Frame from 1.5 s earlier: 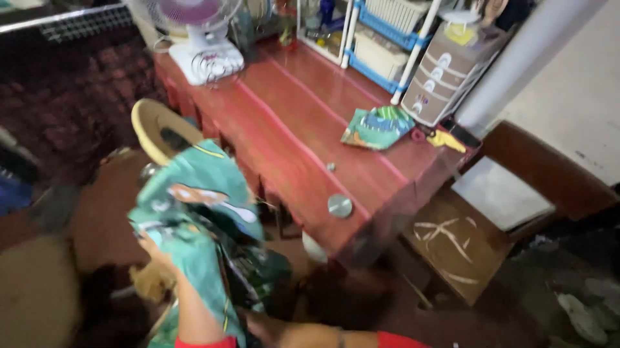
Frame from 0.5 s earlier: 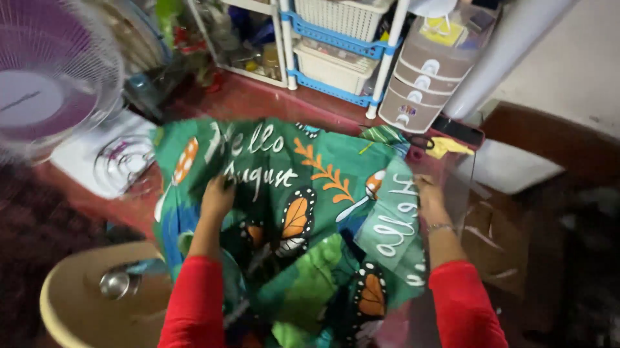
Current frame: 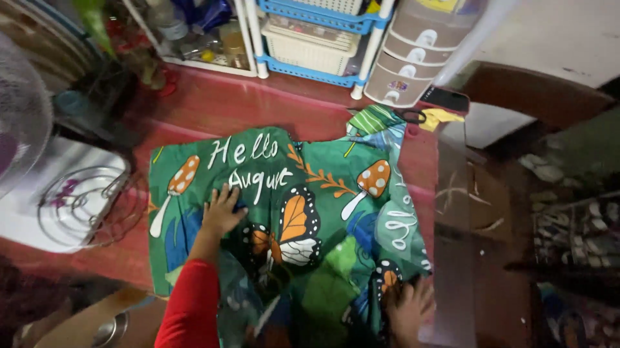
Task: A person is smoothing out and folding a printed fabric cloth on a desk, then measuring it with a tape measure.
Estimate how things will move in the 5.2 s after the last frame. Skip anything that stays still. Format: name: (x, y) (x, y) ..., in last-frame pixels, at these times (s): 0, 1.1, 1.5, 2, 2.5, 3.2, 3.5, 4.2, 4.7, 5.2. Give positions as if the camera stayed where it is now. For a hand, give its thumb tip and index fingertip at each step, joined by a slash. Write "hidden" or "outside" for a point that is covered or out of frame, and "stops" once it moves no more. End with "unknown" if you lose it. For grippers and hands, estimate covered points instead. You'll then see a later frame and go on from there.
large green Hello August printed cloth: (291, 237) (296, 233) (298, 235) (297, 229) (306, 227) (301, 230) (303, 226) (296, 227) (301, 240) (291, 237)
small green printed fabric piece: (378, 128) (378, 128) (378, 128) (378, 128) (378, 128) (378, 128) (378, 128) (439, 125) (338, 199) (338, 199)
left hand: (248, 208)/(238, 186) (132, 231)/(116, 235) (181, 228)/(164, 218) (231, 224)/(207, 208) (255, 237)/(233, 218) (251, 236)/(225, 226) (252, 229)/(228, 219) (250, 232)/(226, 222) (257, 220)/(257, 197) (214, 254)/(222, 245)
right hand: (390, 289)/(408, 279) (454, 266)/(487, 271) (475, 252)/(480, 247) (456, 223)/(477, 210) (499, 196)/(507, 195) (461, 232)/(463, 224) (423, 184)/(424, 173) (451, 177)/(462, 153) (369, 234)/(373, 208) (395, 266)/(392, 256)

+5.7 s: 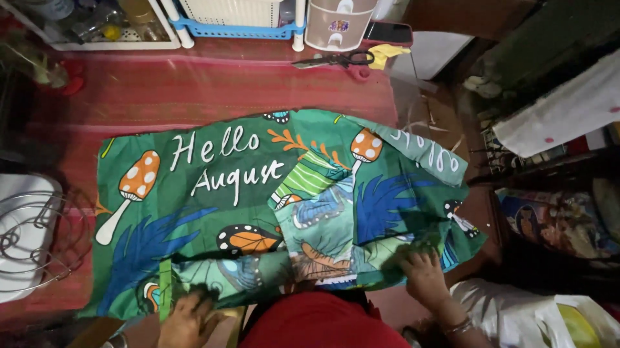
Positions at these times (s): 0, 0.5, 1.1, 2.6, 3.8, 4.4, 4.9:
small green printed fabric piece: (318, 215) (316, 200) (374, 168) (337, 166) stops
left hand: (215, 313)/(213, 299) (219, 216)/(193, 201) (181, 218)/(165, 206) (192, 235)/(187, 222) (223, 237)/(196, 216) (240, 252)/(220, 228) (248, 246)/(229, 224)
right hand: (411, 271)/(397, 260) (317, 229)/(324, 201) (393, 184)/(391, 174) (437, 234)/(433, 219) (407, 253)/(412, 227) (450, 235)/(448, 233) (432, 246)/(437, 238)

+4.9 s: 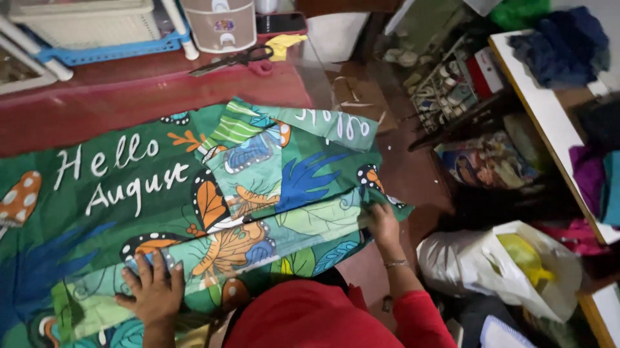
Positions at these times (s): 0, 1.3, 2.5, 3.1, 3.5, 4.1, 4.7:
large green Hello August printed cloth: (194, 217) (215, 226) (199, 219) stops
small green printed fabric piece: (244, 159) (244, 159) (244, 159) (244, 161) (294, 117) (235, 189) (212, 199)
left hand: (178, 264)/(155, 248) (91, 347)/outside (203, 260)/(182, 238) (190, 267)/(167, 243) (194, 254)/(187, 241) (208, 205)/(204, 213) (168, 222)/(159, 222)
right hand: (369, 215)/(372, 207) (372, 215)/(378, 197) (232, 263)/(227, 233) (269, 209)/(269, 185) (339, 125)/(334, 123) (290, 193)/(290, 198) (297, 190)/(295, 181)

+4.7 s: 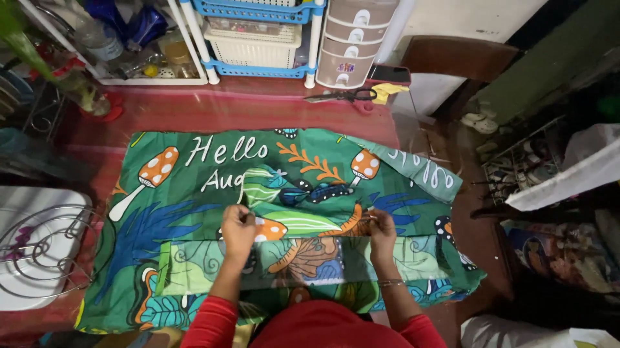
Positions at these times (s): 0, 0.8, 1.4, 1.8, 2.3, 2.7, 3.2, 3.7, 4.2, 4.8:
small green printed fabric piece: (302, 205) (297, 218) stops
left hand: (253, 216)/(247, 213) (240, 224)/(230, 216) (244, 227)/(232, 220) (242, 230)/(233, 222) (239, 225)/(231, 219) (255, 212)/(240, 210) (253, 207)/(248, 211) (251, 209)/(247, 211) (264, 209)/(256, 204) (265, 221)/(260, 203)
right hand: (370, 220)/(371, 211) (358, 218)/(354, 212) (369, 214)/(367, 203) (531, 307)/(466, 336) unknown

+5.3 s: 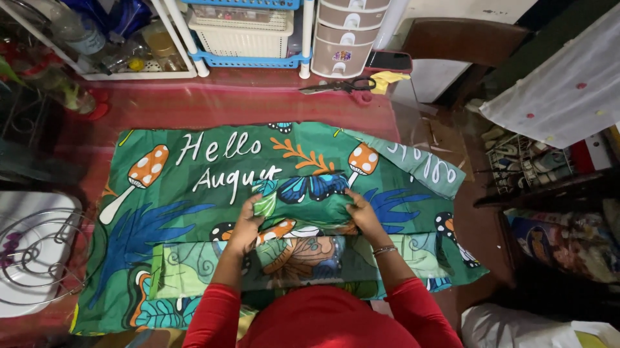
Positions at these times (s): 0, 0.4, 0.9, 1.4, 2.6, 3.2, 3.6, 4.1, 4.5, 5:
small green printed fabric piece: (302, 206) (303, 209) (304, 210) (322, 195) (321, 213) stops
left hand: (266, 214)/(260, 193) (268, 214)/(262, 195) (267, 208)/(254, 194) (266, 201)/(273, 204) (302, 216)/(301, 193) (312, 227)/(303, 204) (319, 246)/(311, 214) (295, 221)/(299, 209) (337, 227)/(338, 206) (307, 213)/(317, 203)
right hand: (344, 205)/(343, 189) (342, 211)/(344, 190) (343, 215)/(351, 195) (368, 179)/(375, 187) (338, 223)/(342, 203) (303, 196)/(306, 181) (287, 177)/(289, 175) (348, 192)/(346, 175) (331, 230)/(342, 196) (342, 228)/(339, 204)

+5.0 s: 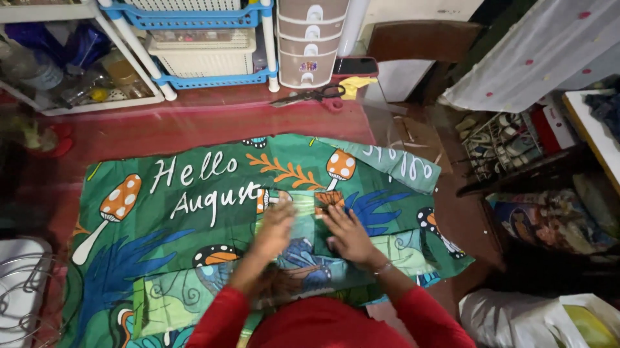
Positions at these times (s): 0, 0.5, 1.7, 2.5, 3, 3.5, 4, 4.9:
small green printed fabric piece: (300, 227) (299, 227) (285, 212) (285, 216) (286, 218) (286, 224) (287, 228) (286, 230)
left hand: (290, 227)/(298, 215) (262, 240)/(265, 237) (250, 220)/(237, 217) (243, 275)/(246, 266) (251, 253)/(244, 249) (252, 249)/(241, 236) (257, 267)/(244, 237) (255, 272)/(257, 259)
right hand: (327, 237)/(321, 213) (344, 229)/(328, 225) (324, 217)/(325, 198) (351, 264)/(349, 260) (335, 240)/(337, 235) (332, 242)/(334, 231) (329, 250)/(333, 236) (335, 259)/(333, 250)

